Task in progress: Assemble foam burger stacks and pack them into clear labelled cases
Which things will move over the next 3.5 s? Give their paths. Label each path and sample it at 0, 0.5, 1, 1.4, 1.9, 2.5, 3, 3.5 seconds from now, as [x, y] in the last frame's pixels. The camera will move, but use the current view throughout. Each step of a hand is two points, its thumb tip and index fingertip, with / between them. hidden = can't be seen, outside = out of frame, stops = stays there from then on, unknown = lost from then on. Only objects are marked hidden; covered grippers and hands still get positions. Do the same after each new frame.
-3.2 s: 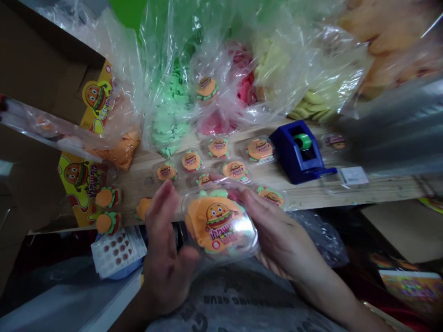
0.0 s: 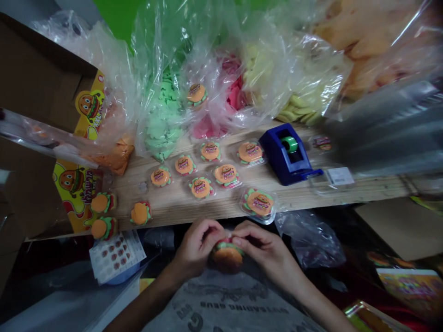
foam burger in clear labelled case: [226, 255] [198, 249] [164, 200] [164, 200] [164, 200] [164, 200] [164, 200] hidden
foam burger in clear labelled case: [140, 212] [140, 212] [136, 217] [180, 219] [196, 223] [201, 226] [199, 215] [205, 214]
left hand: [216, 231]/[218, 233] [182, 224]/[187, 226] [147, 216]/[128, 204] [210, 232]/[177, 193] [213, 224]/[196, 197] [179, 192]/[185, 173] [203, 230]/[197, 206] [209, 242]/[204, 205]
right hand: [231, 237]/[231, 243] [206, 237]/[202, 233] [177, 218]/[181, 215] [203, 194]/[180, 193] [212, 192]/[189, 201] [214, 189]/[185, 192] [222, 174]/[185, 185] [239, 167]/[196, 170]

